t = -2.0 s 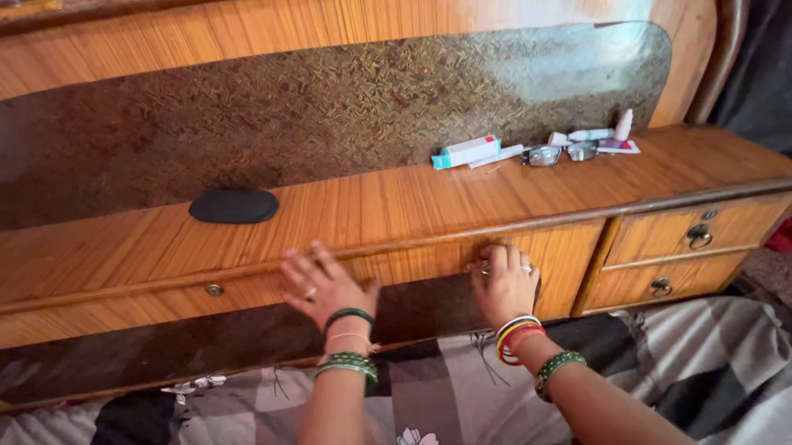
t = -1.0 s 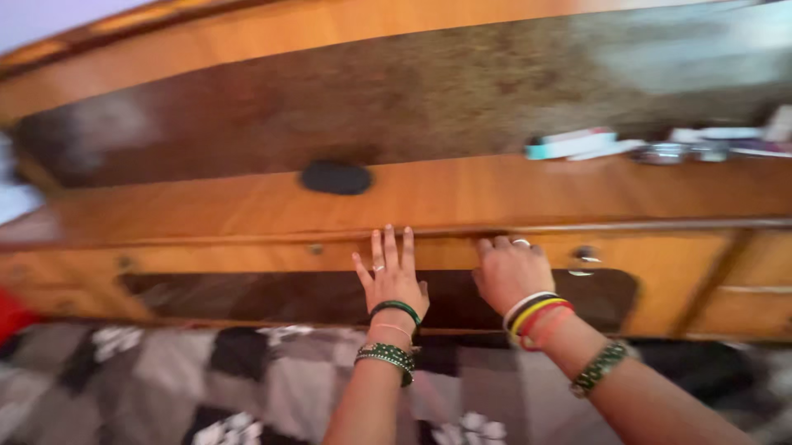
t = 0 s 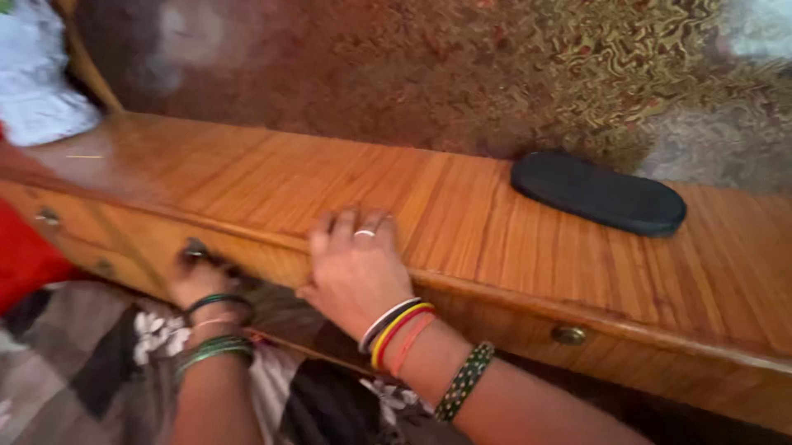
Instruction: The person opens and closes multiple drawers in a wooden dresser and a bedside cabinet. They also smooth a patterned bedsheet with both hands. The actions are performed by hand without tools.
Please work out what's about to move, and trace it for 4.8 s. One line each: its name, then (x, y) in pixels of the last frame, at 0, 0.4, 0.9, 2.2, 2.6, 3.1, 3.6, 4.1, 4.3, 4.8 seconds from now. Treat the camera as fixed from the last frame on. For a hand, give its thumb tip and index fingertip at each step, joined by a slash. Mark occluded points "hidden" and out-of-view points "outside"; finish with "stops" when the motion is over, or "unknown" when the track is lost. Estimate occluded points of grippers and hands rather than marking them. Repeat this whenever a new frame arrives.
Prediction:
long wooden drop-down door with dark inlay: (538, 377) (540, 381) outside outside outside (541, 375) (537, 377) (545, 388) (570, 406) (539, 384)
left hand: (199, 248)/(199, 241) (184, 259)/(185, 257) (165, 361)/(161, 359) outside/(218, 429) (318, 362)/(254, 336) (330, 249)/(278, 248) (356, 302)/(299, 289) (358, 386)/(293, 377) (378, 387)/(310, 375) (602, 372)/(506, 337)
right hand: (307, 291)/(332, 211) (297, 301)/(305, 212) (271, 351)/(254, 303) outside/(176, 417) (313, 347)/(261, 315) (356, 305)/(314, 268) (381, 339)/(344, 299) (438, 398)/(404, 349) (474, 421)/(433, 361) (603, 413)/(568, 369)

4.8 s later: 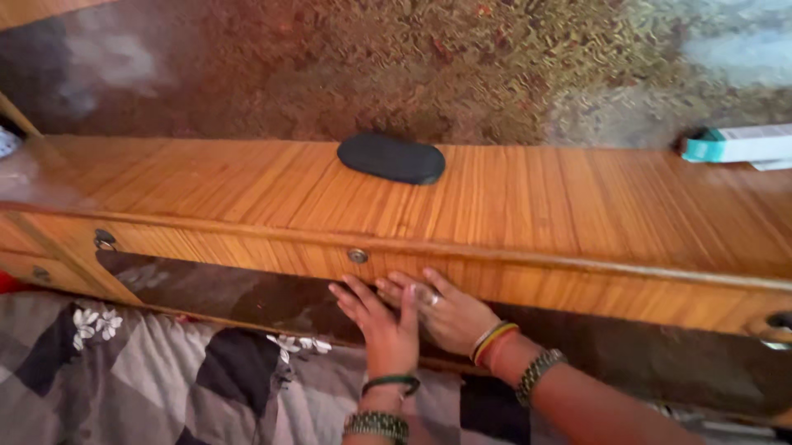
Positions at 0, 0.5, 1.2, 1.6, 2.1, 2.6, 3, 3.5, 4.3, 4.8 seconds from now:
long wooden drop-down door with dark inlay: (361, 303) (358, 309) (460, 408) (460, 408) (460, 408) (460, 408) (460, 408) (460, 408) hidden hidden
left hand: (413, 290)/(346, 275) (398, 289)/(338, 273) (412, 225)/(324, 164) (471, 222)/(376, 135) (631, 201)/(548, 99) outside outside outside outside outside
right hand: (418, 321)/(384, 290) (419, 338)/(391, 300) (480, 275)/(447, 207) (525, 276)/(506, 157) (654, 254)/(698, 98) outside outside outside outside outside

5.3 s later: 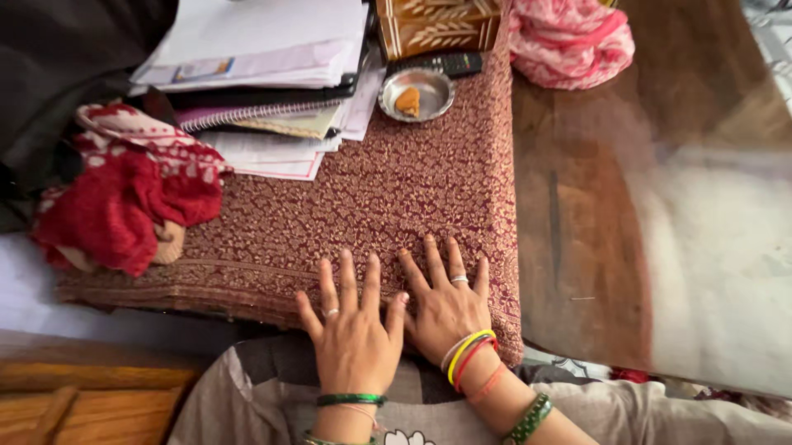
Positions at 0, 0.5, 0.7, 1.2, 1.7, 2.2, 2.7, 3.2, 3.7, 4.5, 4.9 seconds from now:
left hand: (400, 298)/(370, 258) (401, 281)/(377, 247) (397, 281)/(375, 249) (410, 282)/(388, 253) (481, 302)/(440, 250) (515, 309)/(470, 256) unknown
right hand: (390, 300)/(405, 247) (403, 290)/(408, 251) (400, 293)/(405, 253) (406, 290)/(408, 257) (435, 282)/(439, 236) (612, 326)/(641, 271) (622, 324)/(637, 278) (661, 325)/(681, 277) outside outside outside

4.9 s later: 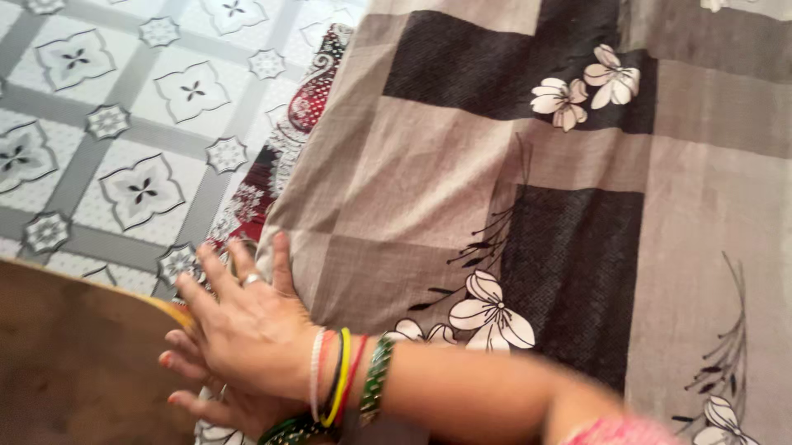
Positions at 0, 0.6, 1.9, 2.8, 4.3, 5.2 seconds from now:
left hand: (230, 319)/(175, 307) (246, 259)/(192, 229) (474, 46)/outside outside outside outside
right hand: (183, 377)/(180, 279) (316, 180)/(306, 132) (478, 29)/outside (519, 20)/outside outside outside

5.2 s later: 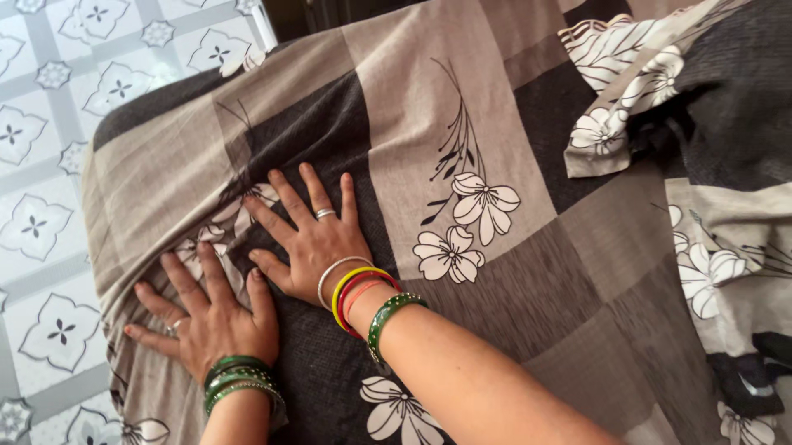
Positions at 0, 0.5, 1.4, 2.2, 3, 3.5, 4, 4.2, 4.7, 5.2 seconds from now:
left hand: (256, 275)/(204, 245) (233, 192)/(199, 159) (236, 196)/(200, 163) (228, 212)/(195, 180) (225, 193)/(189, 167) (224, 199)/(184, 176) (221, 203)/(178, 173) (223, 202)/(181, 173) (221, 202)/(178, 173) (220, 183)/(183, 149)
right hand: (254, 259)/(248, 196) (267, 253)/(261, 203) (272, 257)/(266, 208) (223, 168)/(224, 114) (234, 166)/(230, 135) (227, 171)/(223, 132) (224, 177)/(219, 129) (229, 176)/(224, 138) (226, 174)/(222, 125) (218, 166)/(218, 112)

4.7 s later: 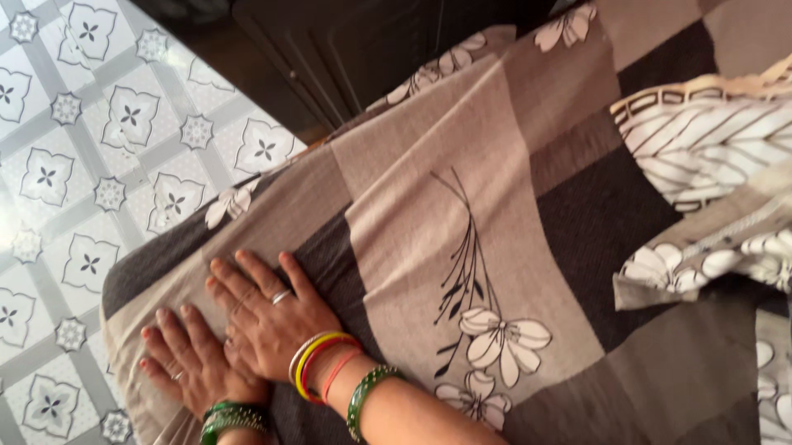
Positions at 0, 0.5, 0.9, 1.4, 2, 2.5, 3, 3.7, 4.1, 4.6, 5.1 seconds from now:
left hand: (234, 335)/(187, 311) (228, 330)/(185, 298) (208, 300)/(195, 281) (220, 302)/(182, 258) (223, 304)/(207, 261) (246, 310)/(234, 276) (461, 394)/(472, 333) (437, 371)/(439, 324) (454, 385)/(476, 375) outside outside
right hand: (230, 340)/(216, 282) (220, 327)/(210, 268) (231, 310)/(229, 253) (238, 310)/(238, 253) (238, 309)/(243, 252) outside/(411, 417) outside/(451, 401) outside outside outside outside

